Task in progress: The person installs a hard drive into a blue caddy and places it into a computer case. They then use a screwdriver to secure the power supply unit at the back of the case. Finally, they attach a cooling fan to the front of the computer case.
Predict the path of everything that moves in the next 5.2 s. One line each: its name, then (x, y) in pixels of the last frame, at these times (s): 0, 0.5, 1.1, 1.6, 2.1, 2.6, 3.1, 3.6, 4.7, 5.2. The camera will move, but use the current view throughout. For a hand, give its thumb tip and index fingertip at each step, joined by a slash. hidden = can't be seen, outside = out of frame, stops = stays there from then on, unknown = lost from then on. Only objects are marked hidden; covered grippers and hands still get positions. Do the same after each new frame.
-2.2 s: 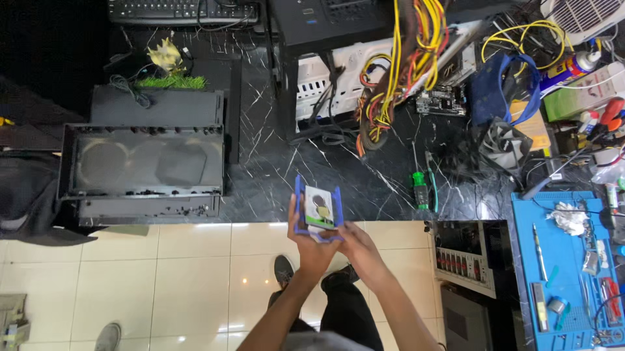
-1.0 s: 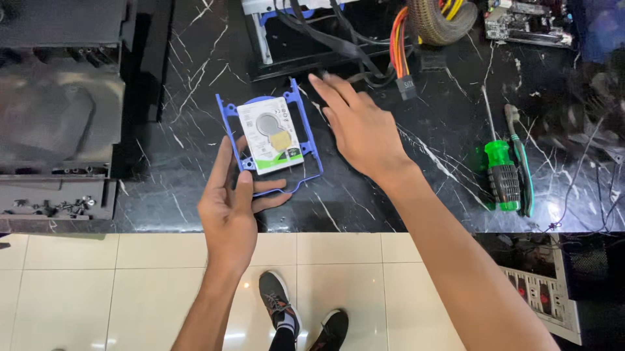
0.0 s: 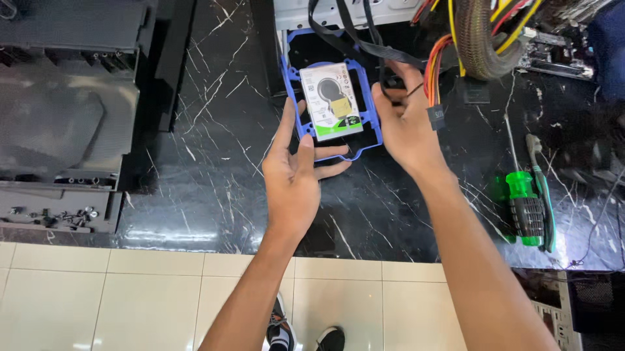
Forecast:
hard drive in blue caddy: (331, 101) (330, 97) (340, 93) (333, 81) (329, 66) (326, 57) (325, 50) (318, 51) (372, 16) (372, 16)
bunch of black cables: (376, 49) (387, 53) (418, 47) (387, 54) (376, 62) (371, 47) (364, 42) (368, 39) (434, 37) (434, 37)
left hand: (307, 141)/(288, 104) (306, 139)/(288, 102) (317, 134)/(299, 97) (311, 115)/(294, 84) (334, 115)/(295, 76) (318, 84)/(252, 55) (313, 61)/(260, 36) (313, 50)/(267, 41) outside outside
right hand: (377, 91)/(385, 65) (388, 80)/(392, 75) (440, 72)/(438, 59) (398, 78)/(394, 74) (378, 111)/(394, 89) (366, 83)/(369, 63) (361, 63)/(369, 50) (370, 76)/(356, 55) outside/(412, 307) outside

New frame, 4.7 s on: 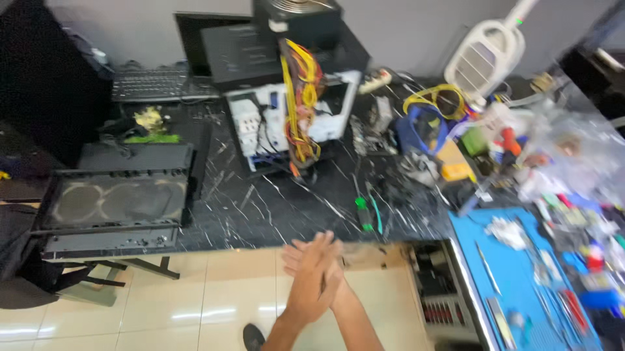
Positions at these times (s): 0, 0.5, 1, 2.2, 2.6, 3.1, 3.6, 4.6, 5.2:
black power supply with colored cables: (298, 21) (298, 21) hidden (287, 2) outside (342, 75) (365, 196) (348, 214) (336, 211)
left hand: (339, 275)/(342, 247) (334, 260)/(358, 275) (305, 271)/(316, 270) (265, 17)/(265, 30) (247, 0)/outside (326, 120)/(293, 53) (358, 240)/(365, 215) (306, 163)/(279, 166) (306, 154)/(296, 164)
right hand: (319, 238)/(286, 235) (344, 294)/(339, 267) (346, 280)/(335, 281) outside/(344, 10) (333, 15)/(344, 25) (386, 115)/(405, 114) (405, 200)/(381, 192) (348, 211)/(374, 224) (337, 204)/(360, 222)

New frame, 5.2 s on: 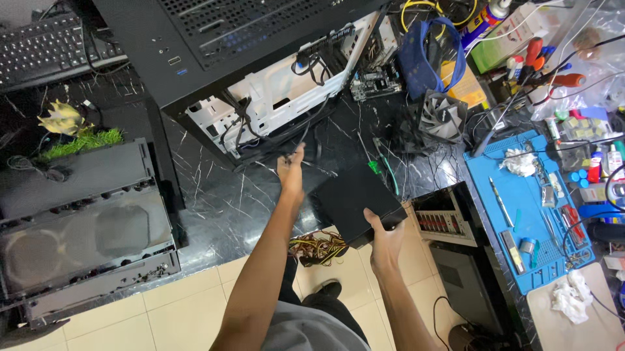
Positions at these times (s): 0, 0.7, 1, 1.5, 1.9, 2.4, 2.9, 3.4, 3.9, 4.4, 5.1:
black power supply with colored cables: (357, 204) (342, 181) (328, 160) (319, 145) (314, 138) (312, 125) (310, 118) (314, 115) (312, 112) (316, 114) (311, 121)
bunch of black cables: (278, 158) (265, 204) (261, 204) (260, 194) (259, 190) (254, 183) (255, 148) stops
left hand: (306, 137)/(293, 147) (279, 215)/(277, 220) (266, 215)/(264, 220) (264, 217)/(261, 216) (261, 211)/(247, 195) (254, 213)/(246, 197) (315, 176)/(316, 148) (311, 127)/(282, 115) (304, 114)/(284, 112) (301, 127)/(289, 120) (298, 129)/(294, 118)
right hand: (364, 207)/(386, 210) (345, 182)/(366, 186) (341, 162)/(357, 168) (337, 132)/(354, 151) (326, 126)/(335, 141) (324, 110)/(335, 140) (321, 97)/(343, 106) (318, 109)/(345, 78) (318, 109)/(341, 80) (322, 104)/(342, 91) (318, 111)/(340, 84)

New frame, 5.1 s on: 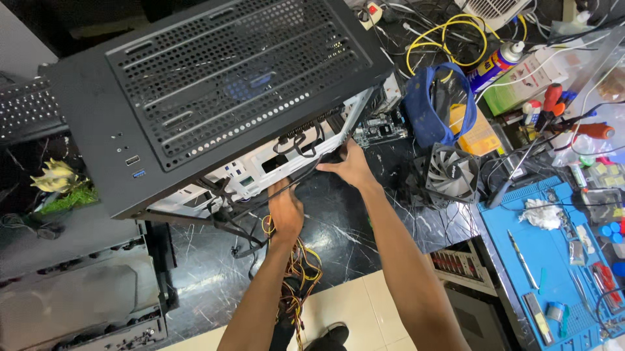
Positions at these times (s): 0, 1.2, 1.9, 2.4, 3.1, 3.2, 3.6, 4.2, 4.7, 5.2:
black power supply with colored cables: (307, 179) (305, 174) (314, 222) stops
black computer case: (229, 112) (229, 112) (241, 106) (258, 125) (261, 141) (272, 143) (288, 152) (308, 159) (317, 182) (317, 182)
left hand: (294, 187)/(289, 175) (304, 189)/(288, 171) (231, 230)/(190, 232) (182, 193)/(165, 184) (179, 225)/(166, 218) (232, 264)/(196, 259) (326, 246)/(264, 226) (305, 277)/(274, 235) (295, 287)/(276, 263) (267, 293)/(244, 285)
right hand: (314, 170)/(339, 138) (313, 161)/(337, 137) (319, 163)/(340, 140) (330, 215)/(343, 192) (328, 250)/(362, 208) (322, 238)/(362, 184) (320, 229)/(338, 190) (335, 269)/(364, 226) (329, 259)/(359, 232) (326, 252)/(364, 235)

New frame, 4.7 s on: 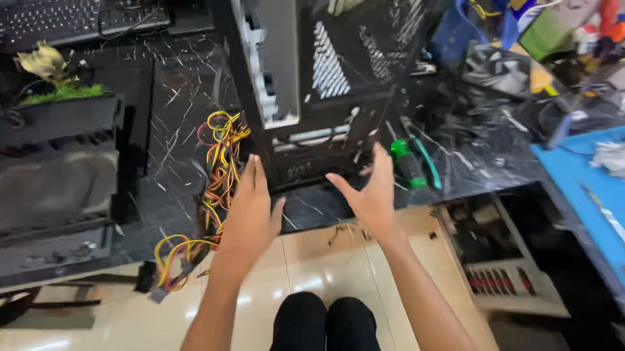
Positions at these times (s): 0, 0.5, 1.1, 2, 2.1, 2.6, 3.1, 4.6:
black power supply with colored cables: (314, 166) (314, 166) (314, 166) (314, 166) (314, 166) (320, 145) stops
left hand: (281, 204)/(259, 161) (246, 224)/(216, 205) (195, 121)/(184, 112) (253, 162)/(270, 162) (258, 142)/(264, 144) (247, 88)/(272, 119) (253, 98)/(283, 111) (271, 127)/(273, 107)
right hand: (332, 181)/(374, 145) (329, 178)/(381, 143) (329, 181)/(376, 143) (309, 207)/(316, 195) (293, 210)/(299, 186) (266, 205)/(291, 169) (272, 209)/(290, 180) (293, 181)/(292, 181)

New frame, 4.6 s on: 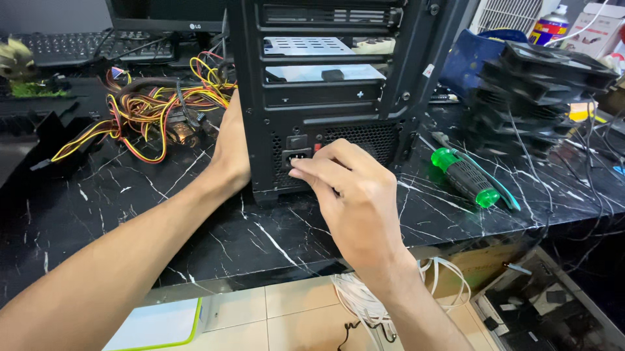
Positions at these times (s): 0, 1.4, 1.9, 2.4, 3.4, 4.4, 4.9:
black power supply with colored cables: (334, 148) (329, 145) (324, 147) (317, 143) hidden hidden (299, 194)
green and black screwdriver: (461, 175) (461, 175) (461, 175) (461, 175) (541, 242) outside (353, 312)
left hand: (268, 113)/(273, 93) (264, 139)/(264, 139) (259, 138)/(258, 132) (255, 121)/(268, 117) (593, 230)/(534, 181) outside (192, 343)/(219, 323)
right hand: (297, 171)/(294, 169) (316, 165)/(294, 163) (317, 163)/(293, 165) (303, 167)/(306, 173) outside outside (363, 350)/(371, 305)

